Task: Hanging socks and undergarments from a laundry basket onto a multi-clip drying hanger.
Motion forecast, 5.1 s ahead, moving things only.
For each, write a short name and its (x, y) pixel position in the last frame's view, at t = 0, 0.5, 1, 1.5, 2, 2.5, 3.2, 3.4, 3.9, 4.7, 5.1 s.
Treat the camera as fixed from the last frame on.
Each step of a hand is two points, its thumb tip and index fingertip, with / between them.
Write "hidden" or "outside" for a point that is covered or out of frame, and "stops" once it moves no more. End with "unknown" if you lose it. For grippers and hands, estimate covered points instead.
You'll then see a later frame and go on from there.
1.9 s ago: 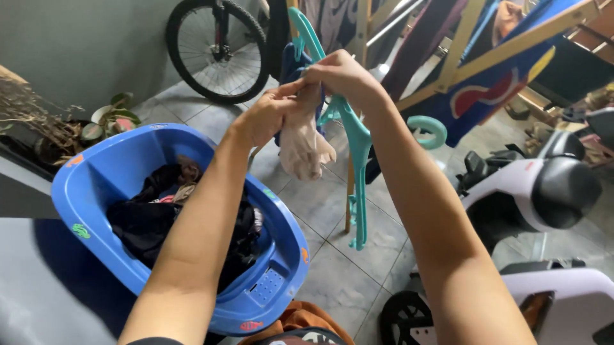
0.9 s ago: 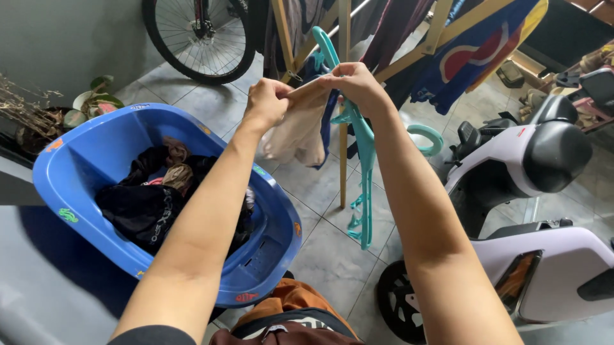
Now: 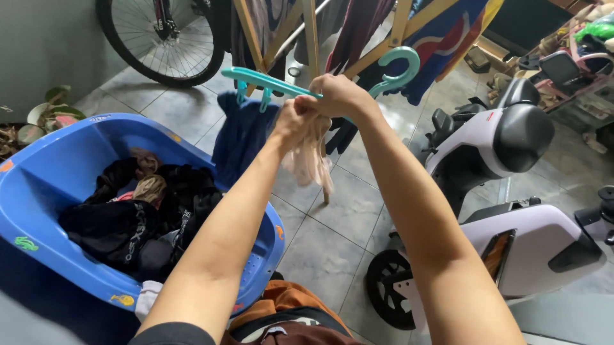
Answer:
teal clip hanger: (338, 105) (346, 124) (347, 117) (352, 102) (352, 104) (339, 111) (347, 114) (345, 113) (348, 104) (312, 118) (271, 108)
navy blue underwear: (240, 134) (259, 113) (263, 116) (261, 107) (243, 129) (244, 113) (253, 118) (253, 123) (251, 118) (238, 117) (204, 109)
pale peach underwear: (309, 151) (304, 155) (296, 151) (300, 154) (301, 154) (296, 146) (290, 154) (294, 152) (295, 134) (273, 143) (244, 140)
left hand: (321, 107)/(321, 108) (309, 123)/(313, 113) (304, 123)/(317, 104) (301, 124)/(309, 119) (309, 112)/(313, 108) (308, 123)/(302, 103) (296, 114)/(299, 110) (297, 117)/(299, 109) (248, 155)/(246, 144) (237, 181)/(227, 164) (193, 159)/(186, 153)
right hand: (299, 102)/(314, 96) (318, 132)/(315, 109) (322, 116)/(311, 91) (331, 100)/(326, 74) (325, 103)/(326, 80) (309, 104)/(309, 80) (312, 115)/(317, 91) (314, 112)/(316, 95) (301, 95)/(308, 83) (272, 98)/(283, 90) (231, 89)/(243, 82)

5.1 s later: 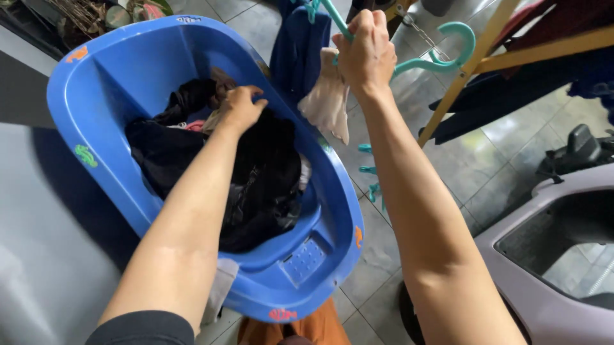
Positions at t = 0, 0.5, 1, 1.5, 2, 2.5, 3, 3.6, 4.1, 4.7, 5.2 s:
teal clip hanger: (372, 75) (293, 29) (265, 29) (274, 37) (343, 20) (410, 94) (459, 74) (479, 72) (488, 64) (453, 54) outside
navy blue underwear: (298, 50) (235, 0) outside outside outside outside outside outside outside (272, 56) (253, 16)
pale peach underwear: (327, 101) (262, 40) (273, 38) (287, 36) (304, 34) (352, 62) (410, 97) (385, 107) (410, 99) (358, 80) (326, 32)
beige underwear with pink trim: (223, 86) (221, 76) (220, 70) (222, 25) (233, 13) (359, 52) (402, 42) (410, 74) (350, 188) (424, 194) (384, 130)
left hand: (264, 101)/(259, 91) (234, 68)/(230, 67) (226, 79)/(222, 82) (234, 24)/(235, 32) outside outside (348, 100)/(370, 72) (366, 61)/(369, 47) (388, 99)/(412, 64) (467, 98)/(469, 71) (437, 37)/(428, 41)
right hand: (337, 35)/(354, 31) outside (230, 7)/outside (245, 10)/(260, 4) outside (354, 52)/(360, 36) (405, 6)/outside (424, 14)/outside (450, 10)/outside (400, 26)/outside (409, 123)/(423, 117)

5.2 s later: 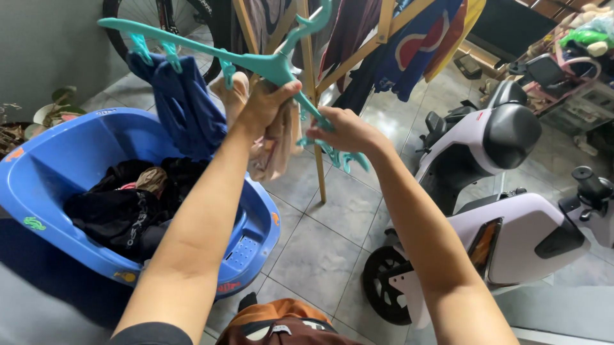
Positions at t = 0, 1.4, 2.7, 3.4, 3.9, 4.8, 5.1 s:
teal clip hanger: (275, 69) (256, 57) (261, 33) (268, 22) (268, 21) (290, 76) (292, 80)
navy blue underwear: (182, 105) (154, 100) (194, 63) (178, 63) (178, 60) (149, 109) (125, 118)
pale peach underwear: (233, 101) (207, 95) (234, 89) (229, 90) (227, 76) (192, 100) (199, 104)
beige underwear with pink trim: (275, 139) (263, 141) (280, 140) (294, 154) (292, 147) (269, 130) (264, 135)
left hand: (297, 84)/(296, 87) (281, 76)/(281, 79) (283, 116)/(286, 111) (295, 113)/(297, 111) (280, 95)/(282, 89) (253, 105)/(253, 87) (176, 152)/(174, 142)
right hand: (307, 135)/(316, 129) (298, 137)/(286, 119) (291, 108)/(295, 92) (297, 99)/(301, 89) (291, 99)/(295, 84) (275, 88)/(284, 69) (259, 70)/(262, 64)

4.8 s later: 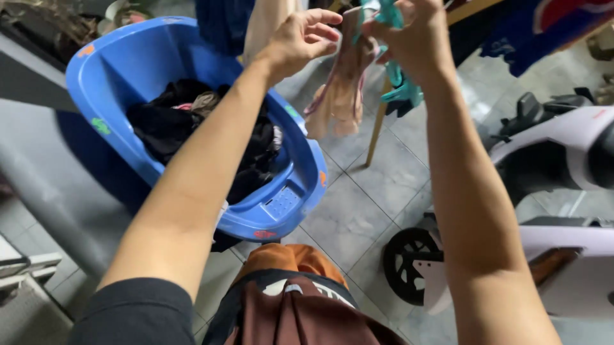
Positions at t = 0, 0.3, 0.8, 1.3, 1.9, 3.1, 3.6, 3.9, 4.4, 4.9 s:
teal clip hanger: (389, 19) (393, 24) (279, 18) outside outside outside (242, 6) outside (268, 15) (267, 22)
navy blue underwear: (223, 24) (197, 28) (156, 35) outside outside hidden hidden outside (154, 9) (163, 24)
pale peach underwear: (269, 24) (276, 30) (203, 43) outside (183, 4) (192, 15) (183, 28) (194, 3) (224, 30) (202, 24)
beige underwear with pink trim: (342, 81) (336, 85) (261, 86) (233, 49) (235, 60) (236, 64) (239, 71) (259, 64) (257, 82) (265, 93)
tan underwear with purple trim: hidden hidden hidden hidden (250, 187) (231, 152) (231, 152) (231, 152) (236, 138) (219, 109)
pale yellow underwear: (204, 103) (211, 103) (218, 104) (223, 105) (245, 162) (238, 137) (223, 117) (214, 71) (190, 139) (190, 139)
left hand: (332, 48)/(339, 25) (238, 81)/(238, 70) (221, 93)/(216, 88) (227, 120)/(221, 111) (254, 196)/(254, 195) (234, 137)/(232, 132) (244, 128)/(243, 123) (206, 53)/(208, 45) (257, 173)/(240, 151) (234, 54)/(232, 56)
right hand: (366, 31)/(384, 9) (356, 1)/outside (258, 23)/(272, 4) (221, 3)/outside (225, 19)/(234, 5) (234, 23)/(242, 13) (240, 29)/(250, 19) (249, 21)/(261, 11) (267, 34)/(273, 25) (264, 45)/(276, 38)

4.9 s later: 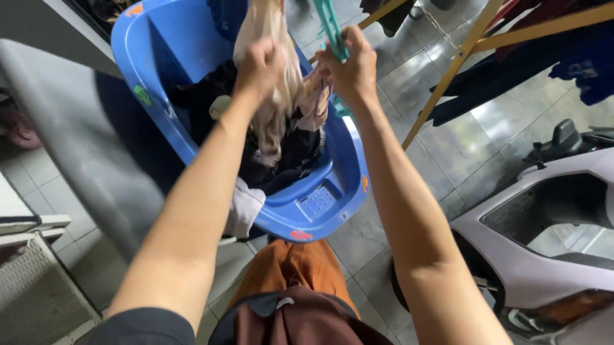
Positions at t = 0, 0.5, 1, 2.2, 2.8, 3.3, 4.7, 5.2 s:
teal clip hanger: (329, 27) (348, 2) outside outside outside outside outside outside
navy blue underwear: (226, 17) outside outside outside outside outside outside outside
pale peach underwear: (264, 21) outside outside outside (343, 4) (322, 15) outside (351, 7)
beige underwear with pink trim: (314, 98) hidden hidden hidden (396, 111) (416, 67) (437, 30) (457, 22)
tan underwear with purple trim: (273, 110) (307, 101) (373, 111) (401, 99) (392, 124) (413, 111) (440, 121) (467, 129)
left hand: (286, 54)/(284, 55) (313, 10)/(320, 14) (321, 89)/(334, 80) (364, 45)/(381, 51) outside outside (423, 76)/(432, 71) (452, 49)/(454, 48)
right hand: (321, 49)/(335, 44) (329, 33)/(343, 17) (388, 18)/outside (434, 0)/(442, 1) (435, 20)/(434, 10) (434, 58)/(455, 48) (463, 55)/(477, 31) (470, 52)/(482, 30)

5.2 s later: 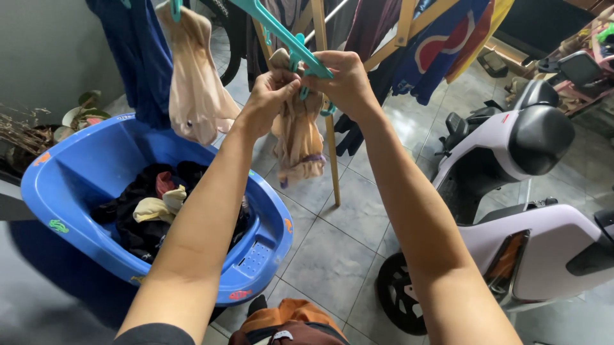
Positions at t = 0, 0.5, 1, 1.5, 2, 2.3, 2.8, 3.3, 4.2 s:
teal clip hanger: (269, 21) (300, 41) (315, 73) (306, 81) (307, 79) (308, 77) (302, 76) (283, 79) (281, 86)
navy blue underwear: (136, 56) (164, 63) (199, 84) (194, 90) (189, 96) (194, 96) (181, 98) (163, 107) (183, 99)
pale peach underwear: (197, 81) (219, 69) (239, 89) (235, 94) (230, 98) (234, 98) (223, 99) (207, 107) (220, 107)
beige underwear with pink trim: (280, 65) (281, 65) (287, 76) (278, 84) (280, 82) (280, 81) (273, 80) (259, 89) (271, 102)
tan underwear with purple trim: (299, 136) (293, 131) (296, 127) (286, 128) (292, 130) (291, 135) (283, 137) (271, 147) (276, 149)
black garment: (233, 213) (233, 213) (233, 213) (229, 192) (219, 174) (198, 161) (194, 152) (180, 166) (172, 176)
gray-blue underwear: hidden hidden hidden hidden hidden (230, 210) (230, 210) (230, 210) (227, 191)
left hand: (297, 81)/(298, 80) (293, 90)/(292, 87) (260, 160)/(255, 156) (265, 202)/(244, 199) (196, 149)/(207, 150) (178, 125)/(180, 125) (161, 116)/(181, 118) (151, 151)/(156, 154) (240, 174)/(239, 175)
right hand: (301, 80)/(300, 64) (302, 77)/(304, 63) (300, 80)/(303, 67) (290, 86)/(294, 78) (294, 91)/(297, 72) (295, 88)/(297, 74) (290, 89)/(293, 74) (278, 98)/(280, 81) (286, 113)/(286, 96)

